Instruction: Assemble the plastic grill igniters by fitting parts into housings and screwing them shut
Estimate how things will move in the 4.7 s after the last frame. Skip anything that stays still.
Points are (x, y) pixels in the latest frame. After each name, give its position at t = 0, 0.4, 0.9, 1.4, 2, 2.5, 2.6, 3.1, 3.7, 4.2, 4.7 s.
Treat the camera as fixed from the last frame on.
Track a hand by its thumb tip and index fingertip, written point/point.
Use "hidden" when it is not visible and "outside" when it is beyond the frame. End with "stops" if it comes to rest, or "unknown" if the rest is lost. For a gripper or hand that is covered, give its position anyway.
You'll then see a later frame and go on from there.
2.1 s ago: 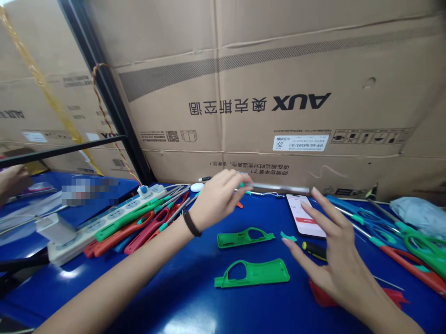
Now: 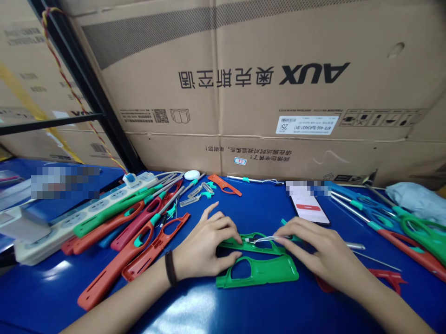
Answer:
left hand: (240, 253)/(242, 245) (239, 244)/(244, 233) (242, 252)/(248, 240) (244, 255)/(253, 238) (245, 255)/(250, 238) (244, 254)/(253, 239) stops

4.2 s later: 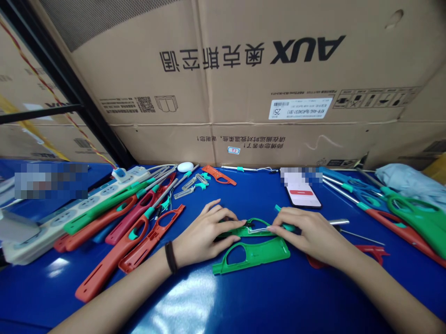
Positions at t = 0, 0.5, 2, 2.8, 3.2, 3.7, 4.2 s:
green housing half, hollow side: (245, 229) (245, 230) (243, 229) (242, 230) (243, 229) (243, 227) (233, 223)
left hand: (239, 239)/(249, 225) (238, 238)/(248, 225) (241, 240)/(252, 236) (241, 239)/(250, 237) (241, 239)/(250, 237) (241, 238)/(250, 237) (227, 226)/(236, 228)

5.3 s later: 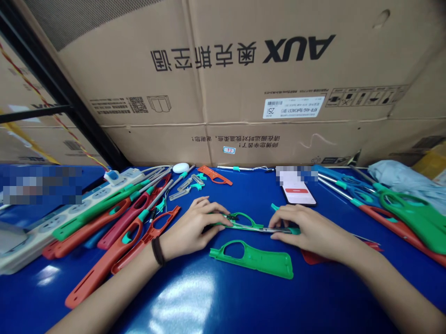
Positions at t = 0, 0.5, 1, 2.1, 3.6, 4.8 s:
left hand: (224, 227)/(233, 228) (225, 227)/(233, 228) (238, 223)/(239, 221) (256, 225)/(256, 226) (252, 234)/(254, 224) (252, 234)/(256, 225)
right hand: (276, 236)/(275, 230) (270, 230)/(266, 229) (271, 227)/(266, 226) (267, 227)/(262, 225) (271, 228)/(261, 231) (269, 229)/(264, 229)

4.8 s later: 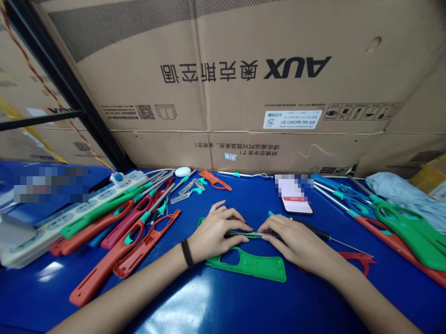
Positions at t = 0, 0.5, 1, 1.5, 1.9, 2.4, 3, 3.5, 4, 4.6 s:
metal igniter tube with wires and teal collar: (289, 238) (288, 238) (289, 238) (283, 240) (283, 241) (287, 245) (291, 244) stops
small clear gas canister: hidden hidden hidden hidden hidden (179, 199) (215, 226) (221, 233) (223, 230) (220, 224)
left hand: (248, 241)/(252, 232) (248, 240)/(253, 232) (248, 245)/(252, 230) (202, 232)/(207, 221) (170, 187)/(173, 186) (181, 201)/(179, 199) (210, 230)/(216, 227) (215, 237)/(220, 232) (215, 231)/(224, 229) (215, 229)/(226, 216)
right hand: (265, 236)/(260, 236) (267, 239)/(259, 241) (265, 239)/(262, 242) (245, 241)/(239, 232) (242, 240)/(238, 237) (245, 243)/(246, 245) (248, 238)/(242, 239) (246, 238)/(244, 240) stops

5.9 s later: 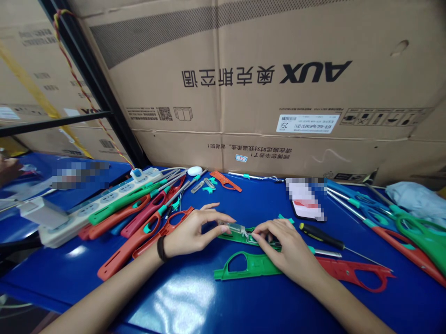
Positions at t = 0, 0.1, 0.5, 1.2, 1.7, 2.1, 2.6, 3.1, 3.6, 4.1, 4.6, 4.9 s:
left hand: (229, 229)/(238, 223) (228, 228)/(237, 221) (229, 228)/(238, 223) (229, 230)/(237, 223) (231, 231)/(240, 225) (232, 232)/(240, 228) (233, 233)/(241, 229) (233, 236)/(240, 228) (232, 240)/(239, 232) (233, 248)/(244, 237) (234, 248)/(243, 240) (235, 252)/(246, 236)
right hand: (257, 235)/(255, 238) (257, 234)/(256, 237) (256, 235)/(256, 238) (256, 237)/(256, 240) (256, 236)/(257, 241) (257, 237)/(257, 241) (257, 237)/(257, 242) (256, 235)/(255, 240) (256, 239)/(256, 244) (258, 239)/(255, 241) (264, 232)/(260, 233) (271, 226)/(267, 226)

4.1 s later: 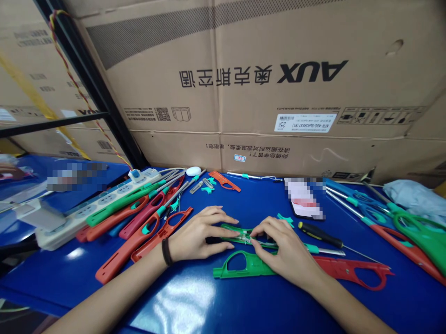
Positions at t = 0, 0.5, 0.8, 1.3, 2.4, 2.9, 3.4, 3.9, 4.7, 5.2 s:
green housing cover half: (254, 264) (254, 264) (254, 264) (254, 264) (254, 264) (254, 264) (265, 277) stops
teal plastic trigger: (285, 219) (285, 219) (285, 219) (285, 219) (285, 219) (285, 219) (285, 219) (285, 219) (265, 227) (261, 228)
left hand: (232, 248)/(243, 237) (233, 248)/(242, 239) (234, 252)/(245, 236) (232, 244)/(245, 241) (232, 244)/(245, 241) (232, 243)/(244, 239) (229, 273)/(229, 262) (231, 276)/(231, 262) (254, 232)/(258, 230) (260, 225)/(265, 220)
right hand: (256, 239)/(254, 240) (263, 231)/(259, 233) (270, 225)/(266, 226) (254, 235)/(254, 236) (263, 242)/(252, 246) (270, 231)/(258, 233) (284, 219)/(270, 221) (290, 216)/(288, 207) (265, 240)/(270, 229) (263, 239)/(265, 221)

